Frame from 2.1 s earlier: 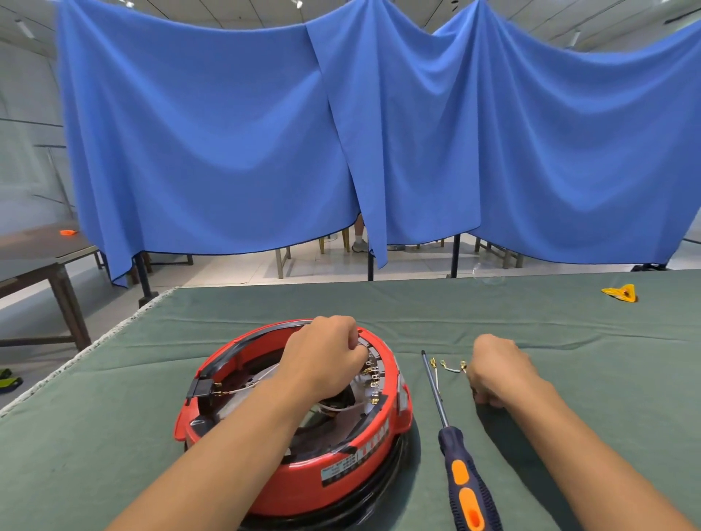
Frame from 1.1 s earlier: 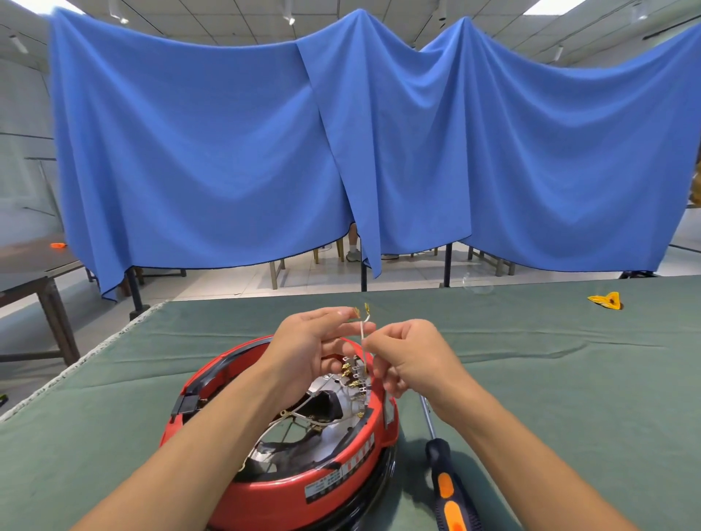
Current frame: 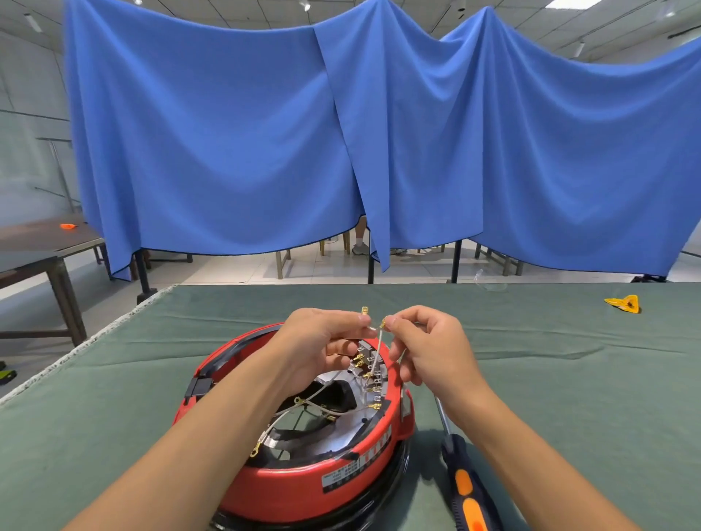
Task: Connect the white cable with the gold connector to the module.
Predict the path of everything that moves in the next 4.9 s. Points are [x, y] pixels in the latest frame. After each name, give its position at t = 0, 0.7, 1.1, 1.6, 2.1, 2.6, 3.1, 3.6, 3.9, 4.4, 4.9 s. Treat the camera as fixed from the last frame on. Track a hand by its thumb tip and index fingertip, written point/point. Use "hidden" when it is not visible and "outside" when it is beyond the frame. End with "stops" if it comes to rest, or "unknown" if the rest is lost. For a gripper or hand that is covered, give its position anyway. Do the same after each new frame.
branched white cable with gold connectors: [379, 337] [340, 380] [334, 388] [331, 389] [334, 391] [329, 403] [335, 400] [331, 392] hidden hidden hidden
left hand: [372, 323]/[372, 327] [357, 364]/[355, 371] [357, 369]/[353, 380] [354, 360]/[358, 378] [355, 362]/[359, 379] [355, 357]/[354, 374] [356, 354]/[354, 367] [349, 354]/[351, 365] [370, 378]/[378, 378] [364, 372]/[366, 373] [359, 368]/[360, 360]
right hand: [387, 318]/[387, 332] [379, 349]/[368, 341] [380, 347]/[367, 343] [380, 345]/[368, 341] [378, 341]/[382, 332] [375, 341]/[380, 339] [375, 341]/[383, 340] [374, 341]/[385, 336] [381, 341]/[391, 341] [374, 343]/[383, 347] [374, 342]/[382, 348]

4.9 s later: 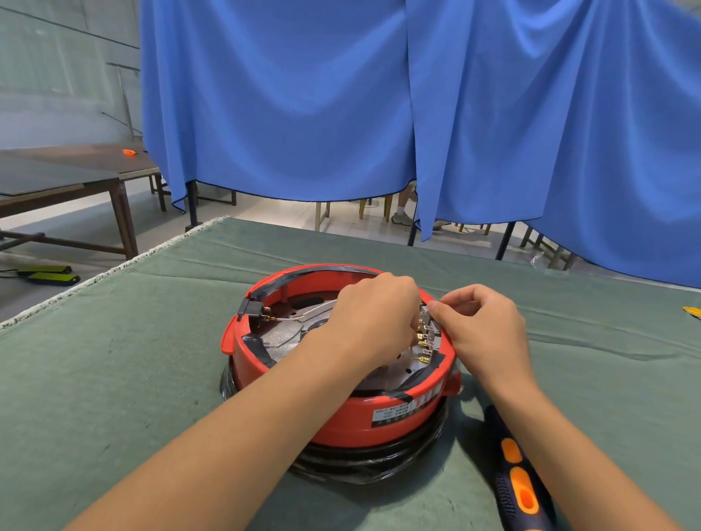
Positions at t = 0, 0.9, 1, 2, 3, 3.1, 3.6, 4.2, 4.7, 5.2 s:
short white cable with gold connector: hidden hidden hidden [497, 340] [481, 350] [483, 354] [445, 275] [406, 288] [384, 334] [351, 356]
round red and black appliance base: [341, 361] [343, 362] [341, 360] [279, 359] [314, 369] stops
left hand: [411, 321]/[412, 314] [420, 323]/[422, 330] [420, 322]/[423, 328] [359, 314]/[404, 295] [379, 320]/[424, 318] [377, 320]/[423, 322] [391, 283]/[418, 284] [406, 265]/[414, 282] [416, 294]/[421, 311] [388, 330]/[382, 346]
right hand: [430, 298]/[438, 306] [438, 305]/[461, 341] [437, 305]/[459, 341] [401, 321]/[408, 346] [492, 360]/[499, 372] [498, 364]/[504, 375] [435, 283]/[441, 298] [404, 277]/[408, 293] [418, 278]/[418, 292] [429, 295]/[428, 289]

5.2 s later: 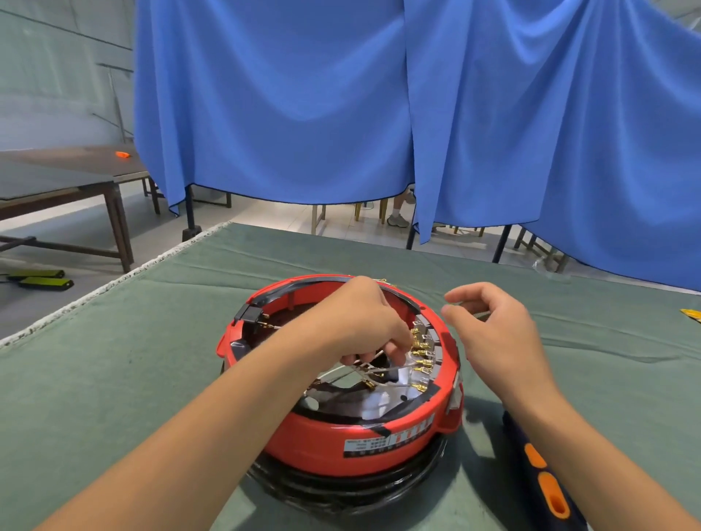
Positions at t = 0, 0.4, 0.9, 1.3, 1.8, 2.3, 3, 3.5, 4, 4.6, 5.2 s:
short white cable with gold connector: [378, 367] [372, 370] [375, 378] [378, 379] [376, 376] [375, 378] [378, 380] [390, 363] stops
left hand: [407, 339]/[402, 354] [409, 358]/[394, 364] [415, 363]/[408, 374] [410, 363]/[405, 377] [411, 359]/[405, 377] [415, 362]/[408, 377] [418, 365]/[412, 378] [407, 349]/[400, 358] [332, 342]/[332, 358] [310, 335]/[320, 325] [358, 374]/[375, 375]
right hand: [445, 303]/[444, 297] [416, 316]/[419, 319] [416, 315]/[413, 315] [415, 316]/[414, 317] [416, 314]/[414, 314] [416, 313]/[415, 313] [418, 315]/[414, 316] [415, 317]/[412, 317] [414, 318]/[418, 315] stops

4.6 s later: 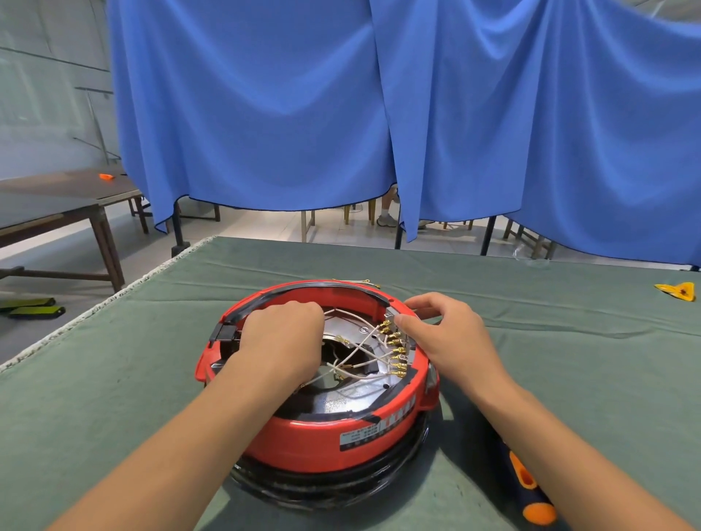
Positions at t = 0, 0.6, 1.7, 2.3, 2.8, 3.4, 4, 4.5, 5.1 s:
branched white cable with gold connectors: [331, 367] [339, 366] [342, 280] [387, 290] [385, 302] [367, 314] [384, 312] [383, 291] [417, 296]
left hand: [295, 337]/[305, 327] [343, 371]/[360, 371] [318, 254]/[326, 262] [378, 290]/[387, 281] [357, 271]/[367, 269] [361, 297]/[370, 308] [386, 296]/[392, 314] [380, 261]/[393, 271] [413, 278]/[414, 283]
right hand: [395, 310]/[398, 307] [394, 309]/[398, 307] [398, 309]/[400, 306] [426, 253]/[399, 305] [383, 301]/[384, 317] [413, 299]/[413, 291] [394, 319]/[381, 320] [415, 292]/[411, 302] [420, 283]/[404, 303]

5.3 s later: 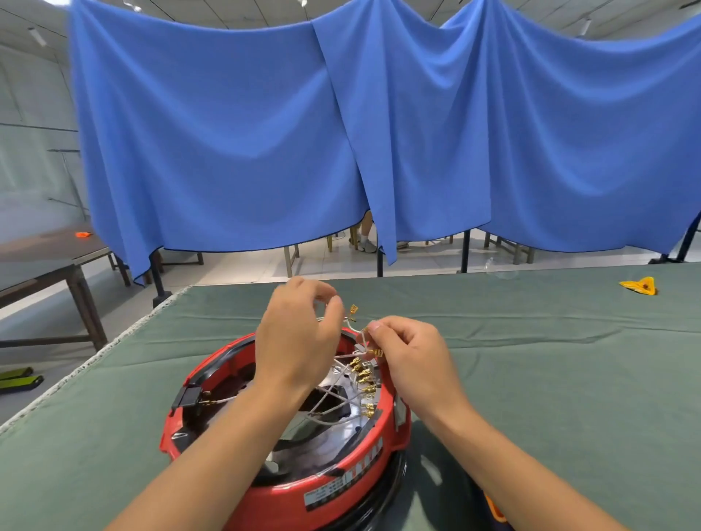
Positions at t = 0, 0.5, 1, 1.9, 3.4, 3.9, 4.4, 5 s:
branched white cable with gold connectors: [361, 335] [378, 341] [378, 337] [335, 369] [335, 371] [336, 371] [347, 379] [342, 378]
left hand: [332, 294]/[339, 300] [346, 316]/[351, 319] [343, 326]/[350, 328] [345, 358]/[329, 369] [343, 356]/[337, 365] [344, 343]/[343, 354] [359, 365]/[355, 367] [356, 359]/[351, 365]
right hand: [370, 319]/[367, 349] [385, 317]/[376, 348] [387, 314]/[380, 346] [372, 346]/[356, 329] [370, 339]/[360, 322] [369, 345]/[358, 331] [368, 348]/[351, 339] [371, 345]/[355, 340]

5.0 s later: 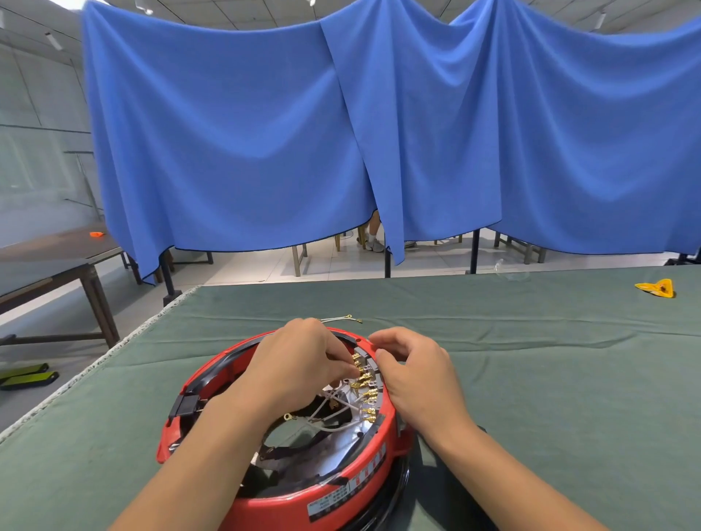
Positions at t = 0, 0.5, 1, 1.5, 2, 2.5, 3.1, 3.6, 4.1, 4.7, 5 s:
left hand: [362, 364]/[357, 370] [364, 360]/[359, 362] [360, 362]/[356, 365] [365, 358]/[359, 358] [362, 357]/[356, 360] [367, 357]/[360, 358] [357, 349]/[348, 356] [366, 351]/[361, 356] [362, 377]/[367, 385] [362, 376]/[364, 379] [353, 372]/[356, 379]
right hand: [377, 349]/[361, 345] [378, 349]/[363, 345] [378, 349]/[362, 345] [379, 349]/[362, 346] [379, 349]/[362, 346] [379, 349]/[363, 346] [377, 346]/[379, 340] [377, 344]/[381, 348] [379, 345]/[380, 348] stops

